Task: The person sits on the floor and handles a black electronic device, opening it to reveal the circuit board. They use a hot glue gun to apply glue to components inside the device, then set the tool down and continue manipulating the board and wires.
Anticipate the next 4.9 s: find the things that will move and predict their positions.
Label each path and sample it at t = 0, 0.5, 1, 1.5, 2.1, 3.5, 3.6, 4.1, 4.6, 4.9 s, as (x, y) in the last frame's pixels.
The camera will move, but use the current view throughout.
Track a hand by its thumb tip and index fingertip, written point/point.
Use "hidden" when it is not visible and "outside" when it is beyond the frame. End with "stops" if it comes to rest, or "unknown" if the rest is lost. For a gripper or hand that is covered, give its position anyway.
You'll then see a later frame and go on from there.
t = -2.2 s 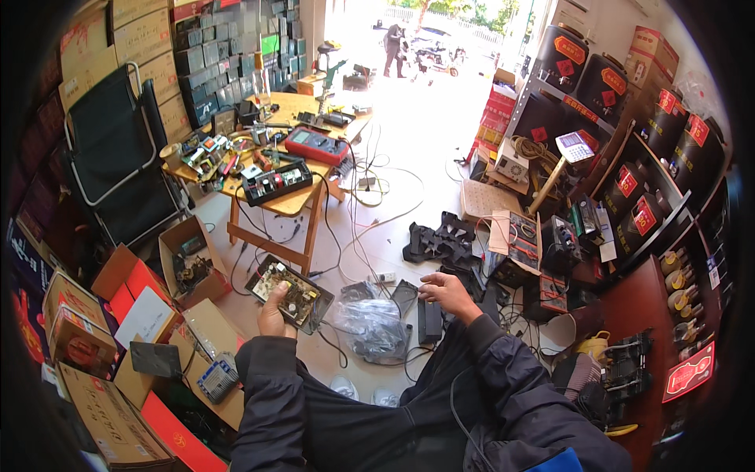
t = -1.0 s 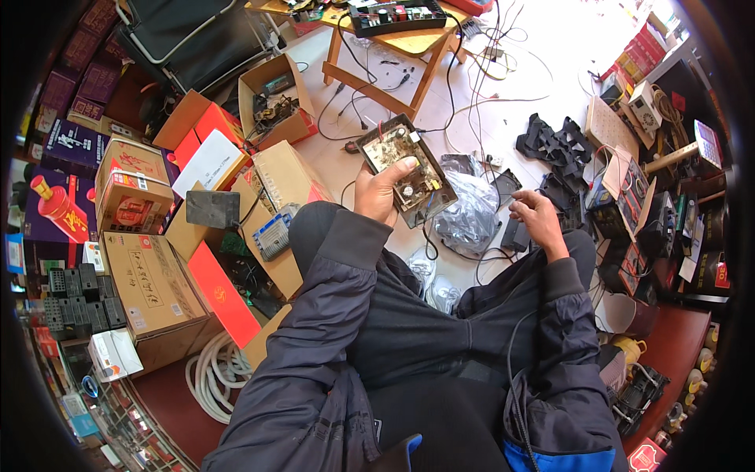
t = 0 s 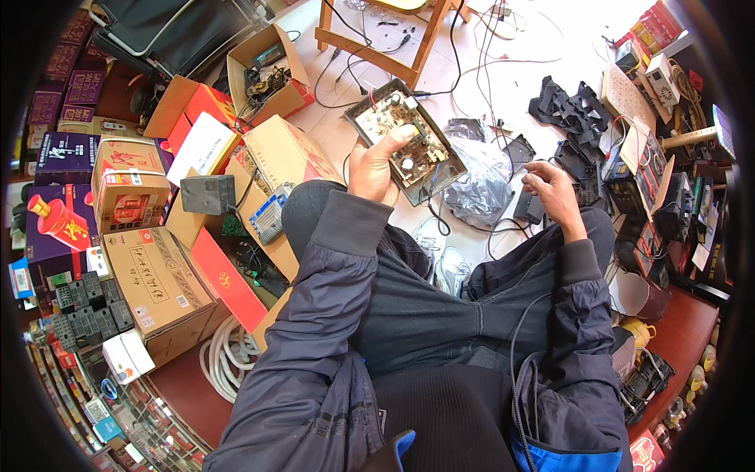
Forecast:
open black device with circuit board: (406, 142) (405, 142) (425, 156) (445, 169) (447, 168) (446, 169) (446, 168) (450, 172) (455, 173) (457, 174)
left hand: (405, 132)/(405, 116) (397, 129)/(400, 116) (430, 148)/(427, 132) (456, 165)/(451, 144) (451, 162)/(452, 145) (449, 162)/(450, 142) (448, 161)/(451, 142) (455, 163)/(455, 148) (461, 167)/(461, 151) (463, 167)/(464, 152)
right hand: (529, 176)/(525, 170) (530, 176)/(526, 171) (530, 177)/(527, 171) (530, 177)/(526, 171) (530, 179)/(528, 173) (529, 178)/(527, 173) (528, 177)/(526, 172) (495, 202)/(483, 183) (495, 203)/(486, 178) (496, 204)/(487, 178)

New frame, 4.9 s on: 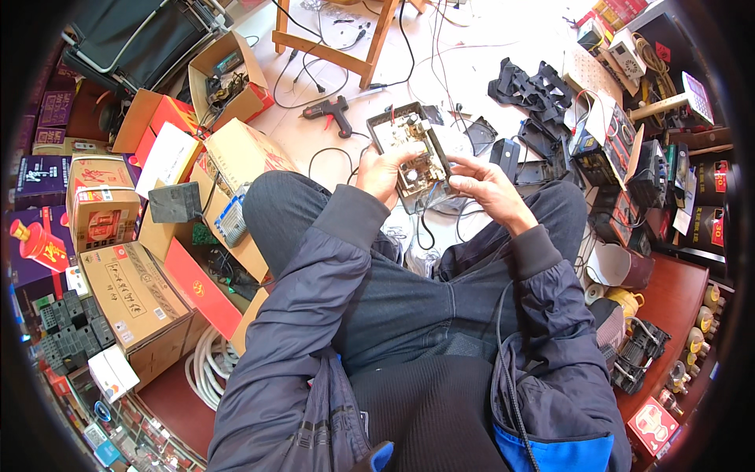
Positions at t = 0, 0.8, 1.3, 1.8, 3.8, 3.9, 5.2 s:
left hand: (416, 148)/(417, 134) (425, 151)/(431, 139) (423, 147)/(431, 139) (422, 146)/(430, 140) (424, 147)/(429, 139) (424, 147)/(429, 139) (417, 147)/(429, 146)
right hand: (453, 181)/(442, 158) (459, 183)/(449, 158) (461, 182)/(450, 156) (460, 183)/(450, 156) (468, 189)/(453, 155) stops

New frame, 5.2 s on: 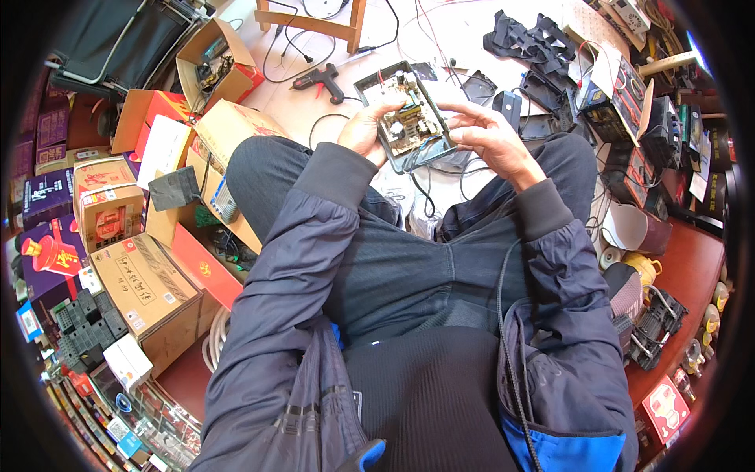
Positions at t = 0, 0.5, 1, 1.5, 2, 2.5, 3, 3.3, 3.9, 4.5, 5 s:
left hand: (397, 101)/(412, 99) (393, 100)/(407, 95) (393, 97)/(407, 92) (401, 101)/(411, 97) (406, 102)/(414, 99) (413, 105)/(415, 90) stops

